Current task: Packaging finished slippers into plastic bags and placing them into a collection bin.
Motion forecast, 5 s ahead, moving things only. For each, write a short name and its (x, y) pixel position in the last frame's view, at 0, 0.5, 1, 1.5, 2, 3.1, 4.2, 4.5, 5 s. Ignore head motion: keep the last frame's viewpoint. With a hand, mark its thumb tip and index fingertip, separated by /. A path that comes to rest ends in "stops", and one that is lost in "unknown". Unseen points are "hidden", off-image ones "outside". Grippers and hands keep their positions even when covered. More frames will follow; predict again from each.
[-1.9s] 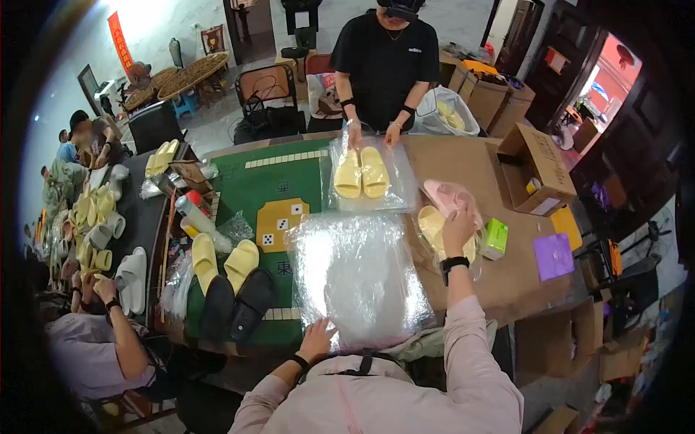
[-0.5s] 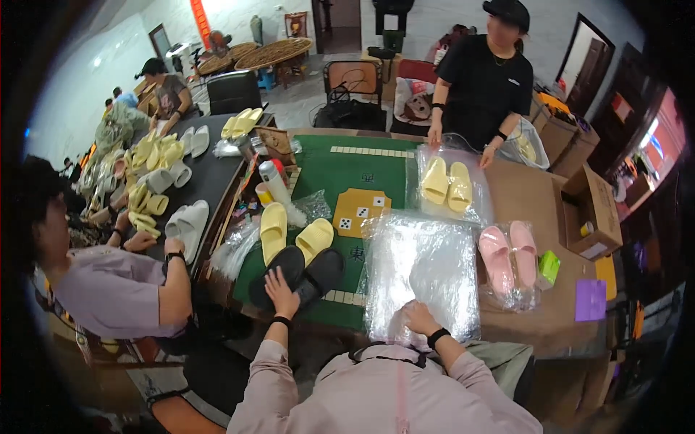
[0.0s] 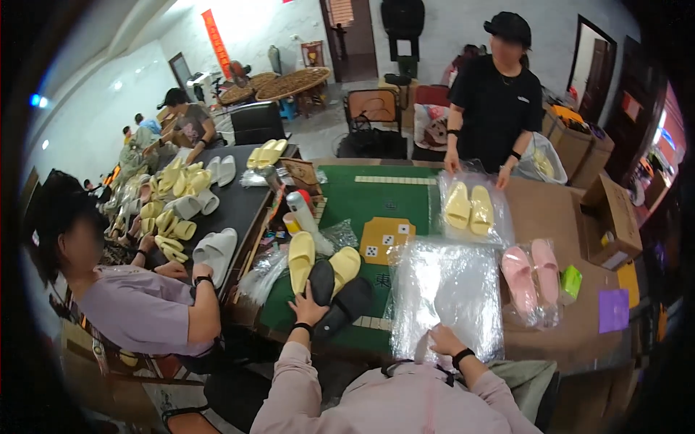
black slipper: (320, 284) (320, 283) (340, 288) (336, 293) (335, 290) (324, 287) (340, 289) (377, 284) (419, 305)
black slipper: (346, 306) (346, 306) (346, 306) (346, 306) (346, 306) (367, 307) (389, 302) (427, 304) (463, 303)
left hand: (327, 307)/(305, 282) (326, 301)/(321, 292) (337, 294)/(333, 286) (349, 308)/(335, 298) (355, 300)/(343, 293) (340, 298)/(333, 287) (357, 289)/(346, 293) (391, 294)/(380, 298) (437, 294)/(427, 300)

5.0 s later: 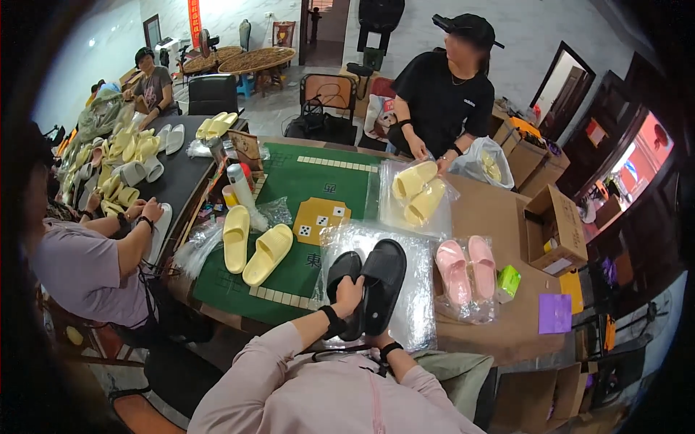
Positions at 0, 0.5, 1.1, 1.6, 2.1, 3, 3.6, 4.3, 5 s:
black slipper: (344, 289) (339, 288) (333, 292) (335, 290) (333, 292) (341, 294) (343, 292) (372, 304) (357, 349)
black slipper: (382, 284) (375, 279) (372, 281) (372, 282) (370, 285) (374, 282) (372, 280) (401, 286) (354, 307)
clear plastic bag: (380, 284) (380, 284) (380, 284) (380, 284) (380, 284) (380, 284) (380, 284) (380, 284) (368, 277)
left hand: (362, 278)/(352, 285) (352, 305)/(350, 305) (333, 321)/(326, 312) (336, 348)/(339, 339) (337, 337)/(341, 329) (343, 354)/(349, 344) (337, 355)/(346, 343) (335, 330)/(342, 324) (336, 305)/(337, 299)
right hand: (358, 334)/(357, 318) (354, 338)/(359, 320) (356, 316)/(354, 312) (349, 307)/(350, 296) (341, 320)/(341, 308) (355, 306)/(352, 297) (347, 292)/(354, 286) (383, 310)/(390, 304) (388, 347)/(374, 334)

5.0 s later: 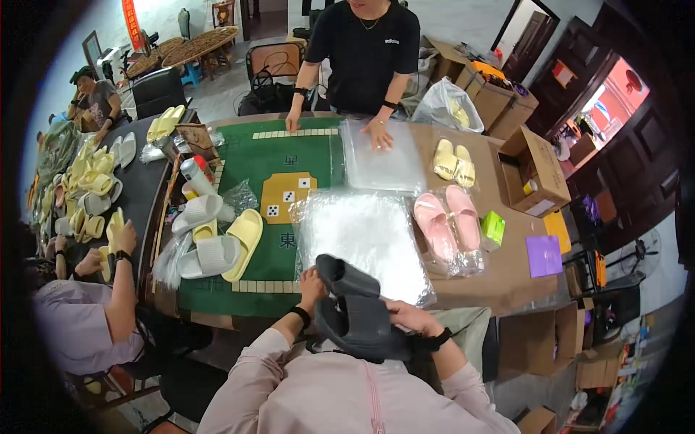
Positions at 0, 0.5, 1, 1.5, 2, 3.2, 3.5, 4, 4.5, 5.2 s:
black slipper: (358, 325) (371, 322) (380, 307) (372, 292) (378, 277) (362, 261) (367, 251) (367, 254) (357, 259) (355, 257)
black slipper: (350, 280) (379, 290) (410, 288) (407, 280) (411, 270) (396, 256) (401, 250) (401, 248) (391, 252) (388, 250)
clear plastic bag: (359, 245) (367, 249) (370, 251) stops
left hand: (330, 278)/(330, 272) (343, 276)/(346, 265) (352, 276)/(355, 263) (368, 291)/(378, 282) (365, 286)/(368, 270) (350, 312)/(353, 306) (357, 313)/(357, 312) (355, 330)/(351, 329) (356, 327)/(355, 328) (350, 323)/(348, 322)
right hand: (389, 320)/(373, 307) (394, 323)/(385, 316) (403, 306)/(403, 303) (388, 304)/(392, 299) (388, 289)/(395, 283) (366, 272)/(376, 265) (370, 267)/(379, 259) (369, 264)/(380, 248) (358, 307)/(368, 278) (384, 301)/(390, 280)

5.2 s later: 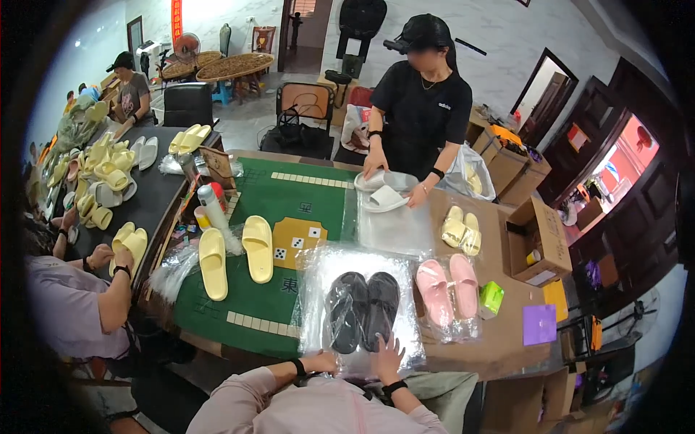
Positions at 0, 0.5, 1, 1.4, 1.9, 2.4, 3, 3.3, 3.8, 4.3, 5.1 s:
black slipper: (346, 311) (346, 311) (345, 310) (346, 307) (362, 311) (358, 313) (357, 315) (356, 314) (356, 314) (359, 322) (449, 255)
black slipper: (380, 309) (380, 309) (378, 308) (379, 306) (379, 301) (376, 303) (376, 305) (375, 304) (375, 305) (375, 311) (465, 250)
clear plastic bag: (359, 309) (356, 308) (356, 310) (357, 308) (362, 310) (361, 312) (359, 314) (358, 313) (358, 316) (364, 324) (466, 262)
left hand: (332, 373)/(331, 371) (333, 374)/(331, 372) (337, 370)/(339, 372) (335, 366)/(339, 354) (336, 370)/(347, 350) (331, 371)/(339, 350) (329, 363)/(335, 347) (328, 364)/(333, 348) (322, 351)/(324, 340) (322, 356)/(326, 345) (318, 357)/(322, 344)
right hand: (370, 356)/(377, 336) (350, 360)/(356, 331) (352, 358)/(348, 341) (360, 348)/(355, 341) (385, 332)/(383, 326) (380, 333)/(378, 328) (377, 336)/(374, 330) (376, 336)/(372, 330) (374, 338)/(372, 333) (388, 335)/(385, 329) (493, 274)/(492, 269)

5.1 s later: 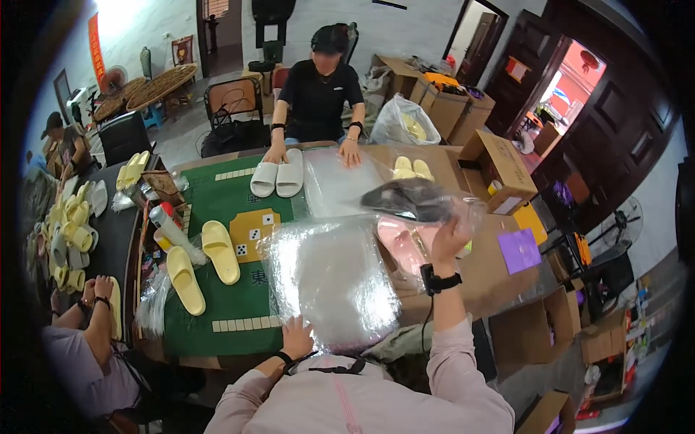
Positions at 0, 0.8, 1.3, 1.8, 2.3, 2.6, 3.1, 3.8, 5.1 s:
black slipper: (402, 203) (420, 222) (436, 236) stops
black slipper: (418, 194) (445, 223) stops
clear plastic bag: (421, 206) (430, 235) (440, 248) stops
yellow slipper: hidden hidden hidden hidden (216, 307) (216, 307) (229, 309) (240, 314) (304, 293)
yellow slipper: hidden hidden hidden hidden (239, 287) (239, 287) (239, 287) (239, 287) (356, 293)
left hand: (311, 339)/(311, 325) (311, 340)/(312, 326) (312, 338)/(314, 326) (314, 337)/(316, 325) (308, 335)/(309, 324) (304, 333)/(305, 321) (262, 321)/(240, 305) (255, 296)/(254, 292) (326, 296)/(334, 297)
right hand: (450, 210)/(448, 206) (432, 263)/(435, 259) (438, 284)/(447, 272) (345, 311)/(339, 295) (332, 327)/(326, 316) (334, 335)/(328, 322) (333, 335)/(328, 320) (334, 336)/(329, 320) (357, 309)/(361, 294)

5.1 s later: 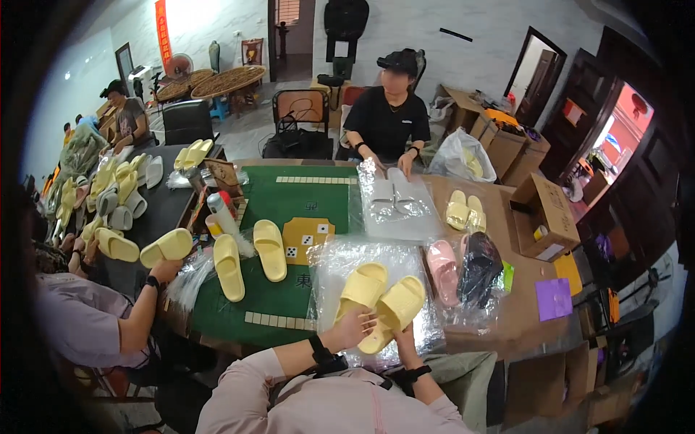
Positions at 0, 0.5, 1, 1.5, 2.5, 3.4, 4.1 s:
yellow slipper: (359, 298) (382, 313) (383, 309) (385, 307) (390, 295) (375, 318) (369, 322)
yellow slipper: (394, 312) (415, 316) (419, 315) (423, 314) (418, 301) (405, 316) (399, 316)
left hand: (366, 310)/(372, 313) (378, 333)/(386, 332) (350, 337)/(352, 330) (357, 341)/(363, 332) (335, 323)/(334, 314) (339, 351)/(347, 338) (338, 339)/(338, 336)
right hand: (391, 328)/(397, 315) (422, 316)/(432, 306) (389, 328)/(392, 318) (394, 315)/(400, 307) (390, 308)/(398, 300) (384, 323)/(391, 315) (383, 325)/(388, 317)

